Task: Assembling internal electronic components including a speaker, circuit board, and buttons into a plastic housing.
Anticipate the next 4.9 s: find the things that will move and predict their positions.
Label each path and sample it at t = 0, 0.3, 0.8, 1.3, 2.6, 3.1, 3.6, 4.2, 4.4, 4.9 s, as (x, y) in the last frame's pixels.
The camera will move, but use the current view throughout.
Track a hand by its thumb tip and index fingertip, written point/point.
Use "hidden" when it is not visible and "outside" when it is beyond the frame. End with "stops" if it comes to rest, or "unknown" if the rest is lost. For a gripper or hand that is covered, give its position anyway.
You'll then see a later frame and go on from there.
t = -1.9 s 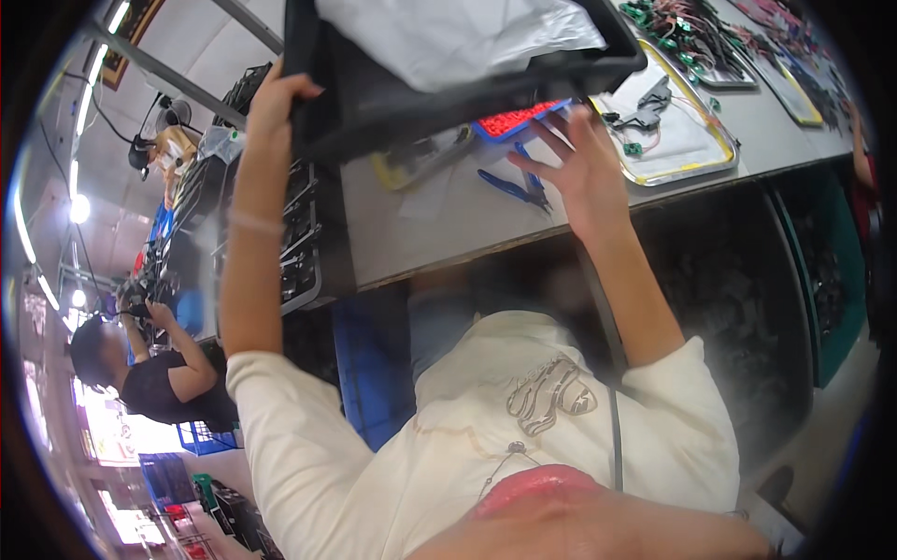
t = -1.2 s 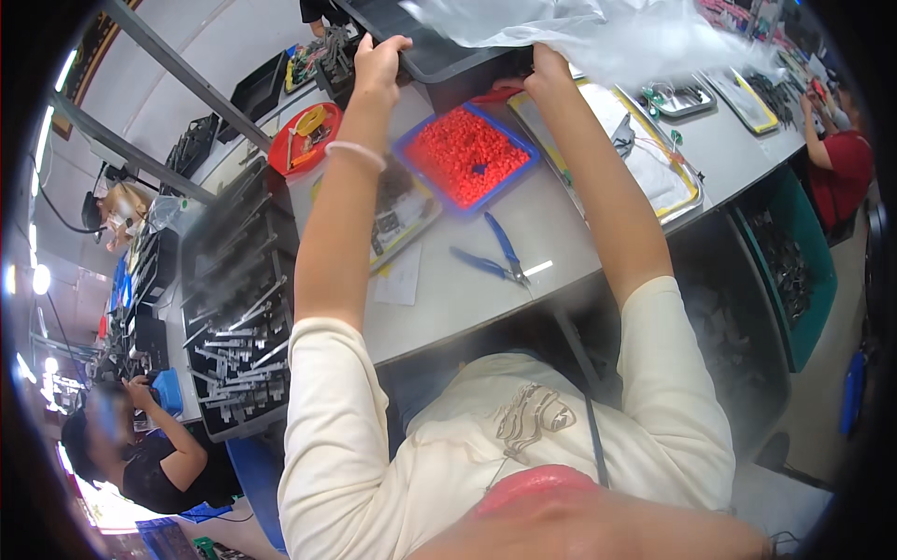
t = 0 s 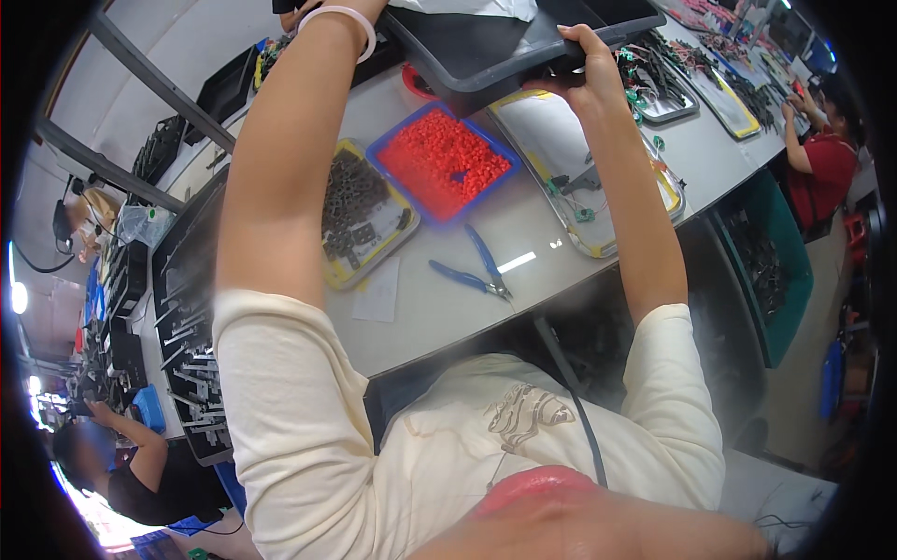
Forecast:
black plastic bin with white liner: (512, 28) (506, 33) outside outside outside (474, 42) stops
left hand: outside (441, 11)/(422, 8) (487, 332)/(495, 287) (419, 364)/(419, 354) (420, 369)/(417, 357) (373, 398)/(375, 387) (242, 359)/(213, 341) (240, 367)/(214, 352) (290, 361)/(257, 348) (346, 347)/(336, 324)
right hand: (565, 24)/(561, 35) (545, 15)/(538, 24) outside outside (492, 4)/(483, 0) (547, 249)/(502, 222) (594, 290)/(553, 257) (567, 325)/(539, 295) (559, 324)/(532, 295) (535, 317)/(511, 298)

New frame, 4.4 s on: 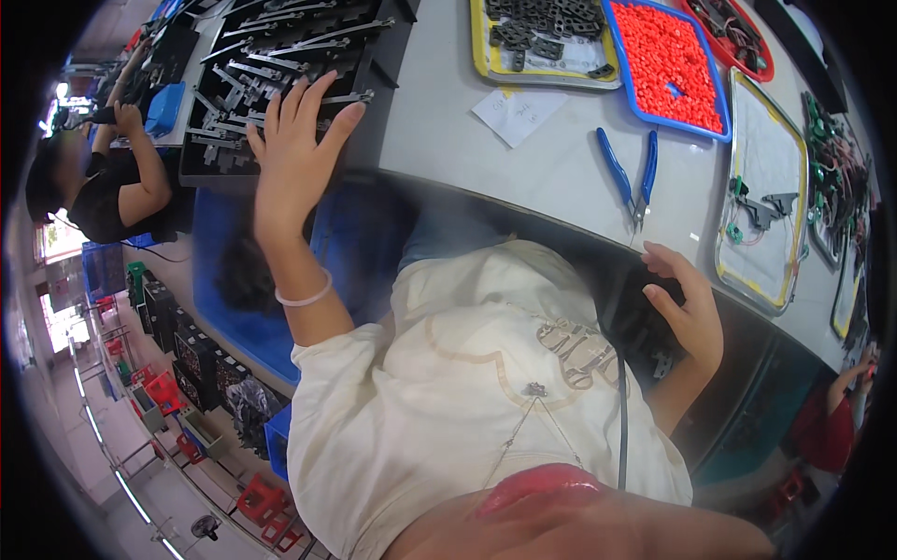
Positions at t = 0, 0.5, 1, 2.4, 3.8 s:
small dark button plate: hidden hidden hidden (605, 189) (586, 160)
left hand: (357, 112)/(325, 80) (454, 136)/(466, 103) (528, 58)/(522, 48) (600, 200)/(598, 173) (324, 241)/(316, 230)
right hand: (646, 291)/(649, 244) (636, 265)/(633, 229) (634, 252)/(631, 234) (614, 205)/(618, 195) (589, 168)/(592, 161)

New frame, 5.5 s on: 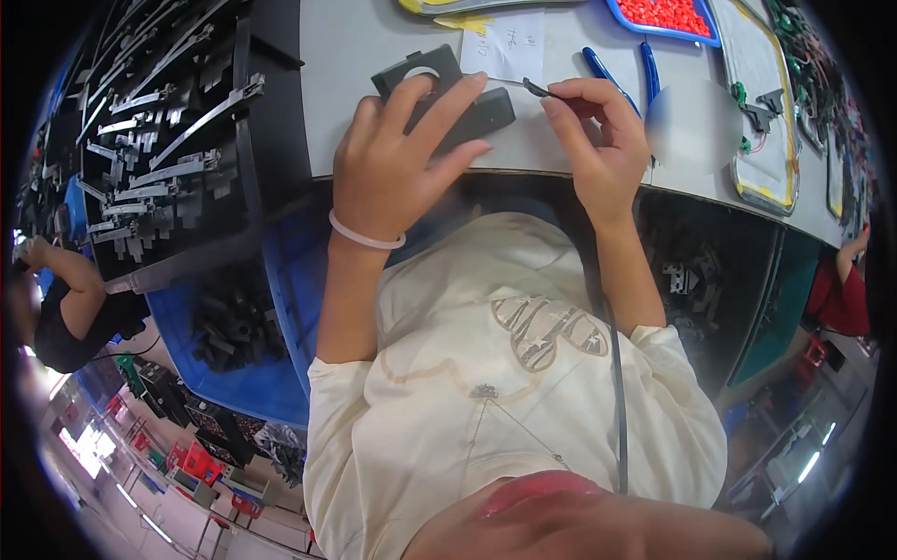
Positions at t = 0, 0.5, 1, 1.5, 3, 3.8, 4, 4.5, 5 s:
small dark button plate: (537, 90) (546, 95) (532, 88) (520, 93) (466, 152) (462, 186) (455, 191) stops
black plastic housing with round hole: (442, 101) (411, 276) (384, 206) (406, 174) (415, 91) stops
left hand: (475, 144)/(474, 83) (437, 322)/(435, 237) (334, 212)/(384, 152) (335, 207)/(389, 110) (462, 165)/(452, 126) (458, 197)/(442, 157) (451, 202)/(433, 160) (448, 196)/(434, 160) (452, 188)/(439, 158)
right hand: (546, 101)/(554, 89) (553, 106)/(561, 95) (546, 104)/(551, 97) (536, 107)/(539, 98) (585, 111)/(589, 74) outside outside outside outside

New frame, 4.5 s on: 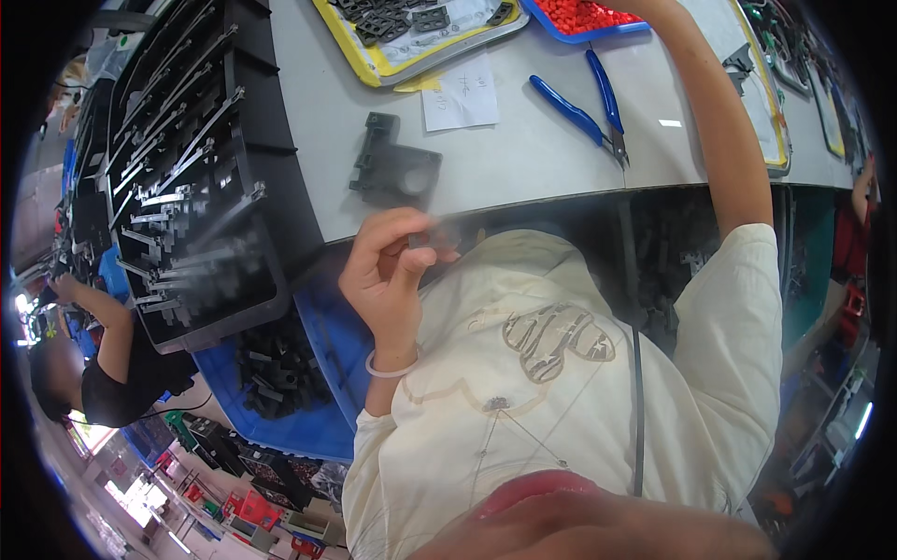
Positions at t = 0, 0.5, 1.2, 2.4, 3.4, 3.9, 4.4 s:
small dark button plate: (432, 239) (436, 234) (433, 244) (398, 251) (410, 236) (421, 221) (427, 222)
small red button: hidden hidden hidden (411, 249) (418, 233) (428, 218) (435, 220)
left hand: (430, 245)/(418, 215) (433, 238)/(424, 212) (429, 251)/(421, 221) (399, 251)/(377, 235) (408, 244)/(392, 222) (421, 231)/(400, 208) (417, 235)/(406, 193)
right hand: outside outside outside (423, 239)/(419, 229) outside outside (565, 4)/outside

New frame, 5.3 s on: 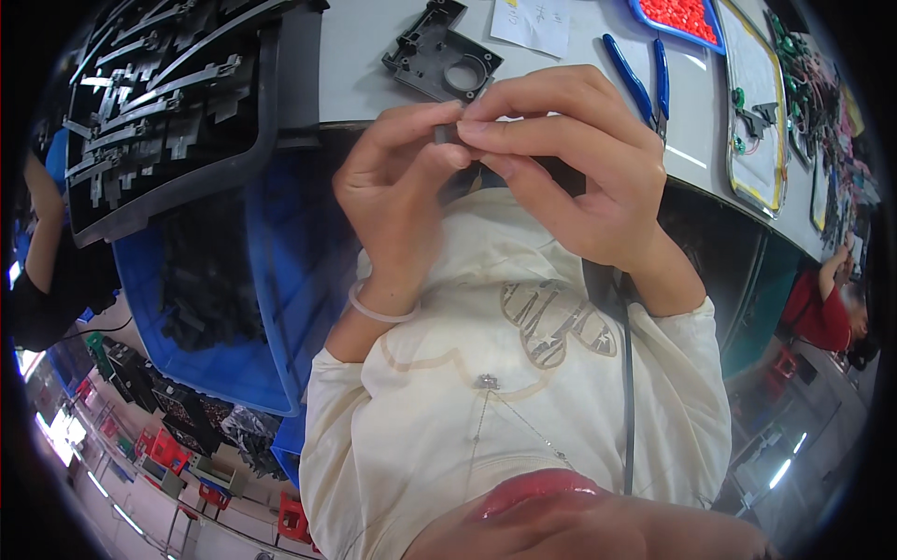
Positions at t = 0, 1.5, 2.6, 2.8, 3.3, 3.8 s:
small dark button plate: (451, 134) (578, 85) (564, 110) (557, 122) (528, 152) (501, 164)
black plastic housing with round hole: (440, 53) (449, 60) (437, 148) (433, 157) (436, 176) (442, 198)
small red button: hidden (579, 89) (559, 118) (552, 129) (518, 151) (496, 165)
small red button: hidden (583, 74) (571, 98) (566, 113) (540, 147) hidden
left hand: (466, 149)/(442, 108) (497, 118)/(418, 23) (244, 200)/(381, 31) (331, 236)/(387, 49) (396, 192)/(445, 75) (363, 295)/(455, 91)
right hand: (496, 155)/(479, 133) (582, 86)/(563, 68) (562, 105)/(551, 70) (553, 124)/(548, 87) (514, 173)/(532, 129) (516, 170)/(530, 145)

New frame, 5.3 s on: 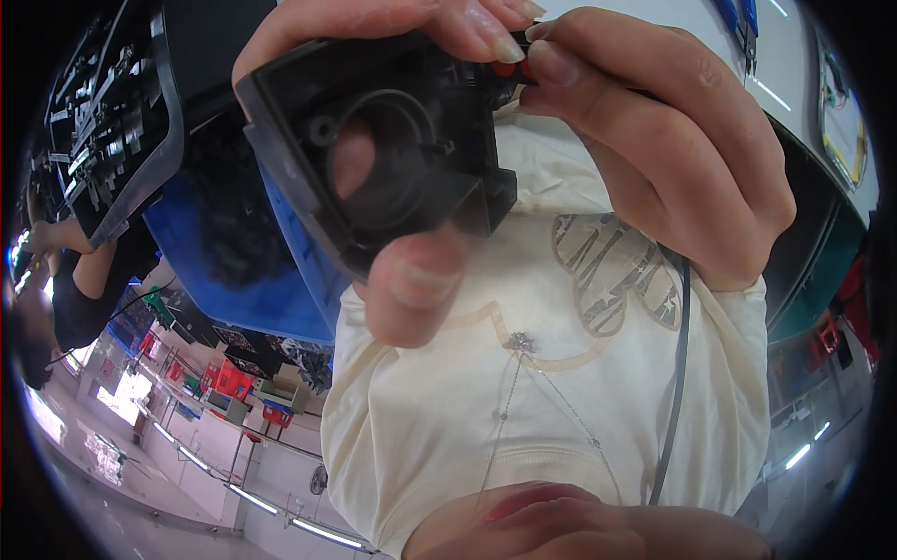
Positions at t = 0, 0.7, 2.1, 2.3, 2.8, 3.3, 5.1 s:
small dark button plate: (510, 70) (471, 78) outside outside outside (439, 18) (595, 70)
black plastic housing with round hole: (385, 151) (372, 166) outside outside (385, 6) (360, 70) (490, 53)
small red button: (503, 67) (465, 79) outside outside outside (441, 21) (584, 68)
small red button: (524, 70) hidden outside outside outside (450, 17) (603, 72)
left hand: (309, 292)/outside (306, 317)/(307, 30) (239, 134)/outside (262, 101)/outside (254, 112)/outside (250, 238)/outside (312, 94)/outside
right hand: (522, 113)/(528, 78) (519, 100)/(518, 57) unknown

